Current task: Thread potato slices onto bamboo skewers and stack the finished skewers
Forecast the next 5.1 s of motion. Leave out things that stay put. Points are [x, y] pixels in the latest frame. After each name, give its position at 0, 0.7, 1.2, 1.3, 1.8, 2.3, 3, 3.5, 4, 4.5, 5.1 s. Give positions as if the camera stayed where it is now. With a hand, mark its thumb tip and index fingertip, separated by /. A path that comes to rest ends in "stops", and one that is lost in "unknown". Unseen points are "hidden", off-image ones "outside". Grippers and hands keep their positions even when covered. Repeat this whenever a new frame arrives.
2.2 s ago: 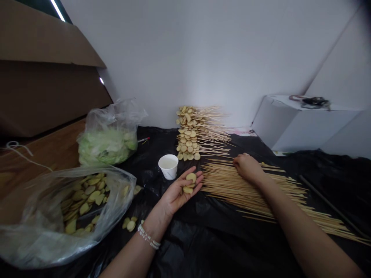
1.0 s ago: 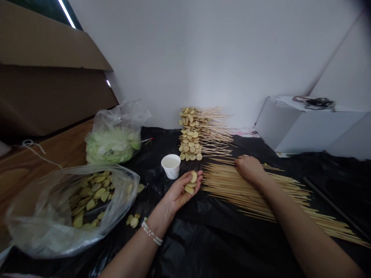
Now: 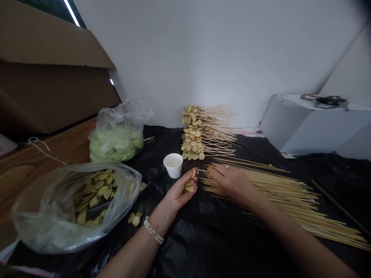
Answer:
bamboo skewer: [223, 175] [220, 177] [219, 179] [219, 180] [218, 184] stops
left hand: [193, 172]/[195, 169] [192, 172]/[190, 169] [194, 172]/[192, 171] [195, 172]/[192, 171] [197, 173]/[193, 172] [193, 169]/[196, 172] [196, 171]/[197, 174] [197, 172]/[199, 176] [191, 168]/[196, 172] [194, 170]/[197, 174] [195, 171]/[199, 175]
right hand: [217, 177]/[210, 173] [217, 178]/[211, 176] [217, 181]/[210, 179] [217, 182]/[210, 180] [213, 184]/[208, 185] [213, 184]/[210, 186] [211, 187]/[209, 190] [210, 188]/[207, 190] [211, 183]/[209, 186] [211, 184]/[209, 189] [207, 182]/[210, 192]

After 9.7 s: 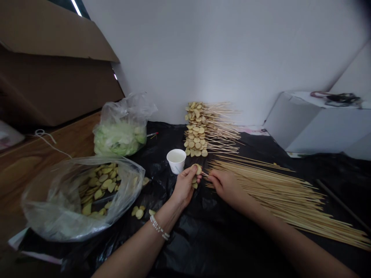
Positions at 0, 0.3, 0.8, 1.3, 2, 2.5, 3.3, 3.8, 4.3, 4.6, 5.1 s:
oval yellow potato slice: [198, 169] [196, 169] [197, 171] [199, 172] [200, 171] [203, 171] [199, 170] [202, 171] [208, 163] [201, 172] [209, 165]
round pale potato slice: hidden hidden hidden hidden hidden hidden hidden hidden [195, 180] [197, 181] [204, 175]
left hand: [197, 166]/[201, 168] [196, 166]/[199, 168] [197, 167]/[201, 170] [201, 169]/[204, 175] [200, 168]/[204, 172] [202, 168]/[206, 175] [200, 168]/[201, 172] [202, 170]/[204, 175] [193, 165]/[202, 168] [191, 165]/[205, 167] [193, 165]/[209, 169]
right hand: [210, 177]/[211, 184] [214, 180]/[210, 183] [213, 182]/[210, 186] [211, 181]/[209, 187] [212, 179]/[209, 185] [209, 176]/[208, 184] [209, 179]/[210, 187] [209, 179]/[210, 187] [208, 174]/[208, 177] [203, 185]/[204, 185] [208, 174]/[209, 178]

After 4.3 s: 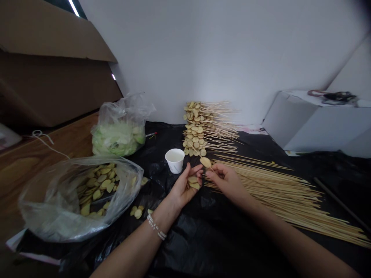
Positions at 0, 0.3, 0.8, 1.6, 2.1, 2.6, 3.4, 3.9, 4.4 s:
bamboo skewer: [218, 175] [211, 179] [218, 175] [221, 172] [229, 169] stops
oval yellow potato slice: [206, 162] [200, 171] [207, 164] [207, 164] [218, 168] stops
round pale potato slice: [193, 179] [196, 180] [202, 174] [195, 171] [191, 167] stops
small yellow potato slice: [195, 185] [196, 186] [198, 187] [191, 186] [189, 182] stops
left hand: [191, 164]/[200, 167] [189, 165]/[204, 166] [192, 165]/[207, 168] [197, 171]/[196, 168] [192, 166]/[192, 166] stops
right hand: [206, 173]/[206, 177] [201, 185]/[203, 185] [207, 173]/[207, 177] [211, 170]/[212, 171] [226, 171]/[225, 175] stops

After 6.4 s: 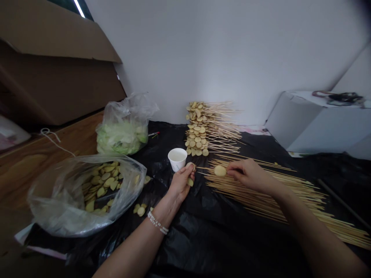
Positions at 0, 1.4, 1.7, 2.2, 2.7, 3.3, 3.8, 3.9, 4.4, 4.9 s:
right hand: [230, 172]/[231, 179] [224, 175]/[226, 181] [224, 174]/[225, 180] [227, 173]/[230, 179] [228, 173]/[230, 178] [227, 175]/[229, 181] [226, 176]/[227, 183] [226, 176]/[228, 183] [222, 176]/[224, 182] [229, 168]/[229, 173]

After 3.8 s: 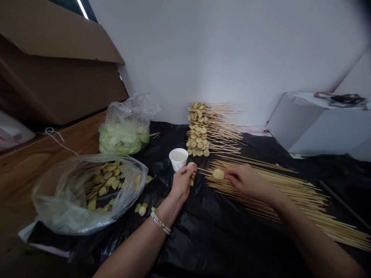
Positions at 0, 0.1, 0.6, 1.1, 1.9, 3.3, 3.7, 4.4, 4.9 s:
bamboo skewer: [229, 176] [229, 176] [226, 176] [233, 168] [211, 186] [228, 170] [234, 168] [232, 172] [232, 173]
oval yellow potato slice: [218, 174] [218, 174] [214, 173] [223, 165] [201, 185] [218, 165] [223, 166] [221, 170] [221, 171]
round pale potato slice: [192, 167] [191, 167] [194, 168] [197, 166] [207, 165] [200, 217] stops
small yellow potato slice: [191, 182] [191, 182] [193, 183] [194, 182] [200, 180] [201, 168] [196, 164] stops
left hand: [197, 166]/[195, 168] [197, 166]/[195, 168] [200, 167]/[198, 169] [194, 164]/[198, 166] [194, 163]/[208, 166] [202, 168]/[201, 167] [195, 165]/[195, 163] stops
right hand: [228, 176]/[228, 184] [228, 176]/[229, 184] [223, 176]/[225, 183] [230, 169]/[230, 173] [205, 190]/[207, 190] [220, 173]/[217, 170] [231, 170]/[228, 174] [230, 173]/[232, 181] [231, 173]/[233, 182]

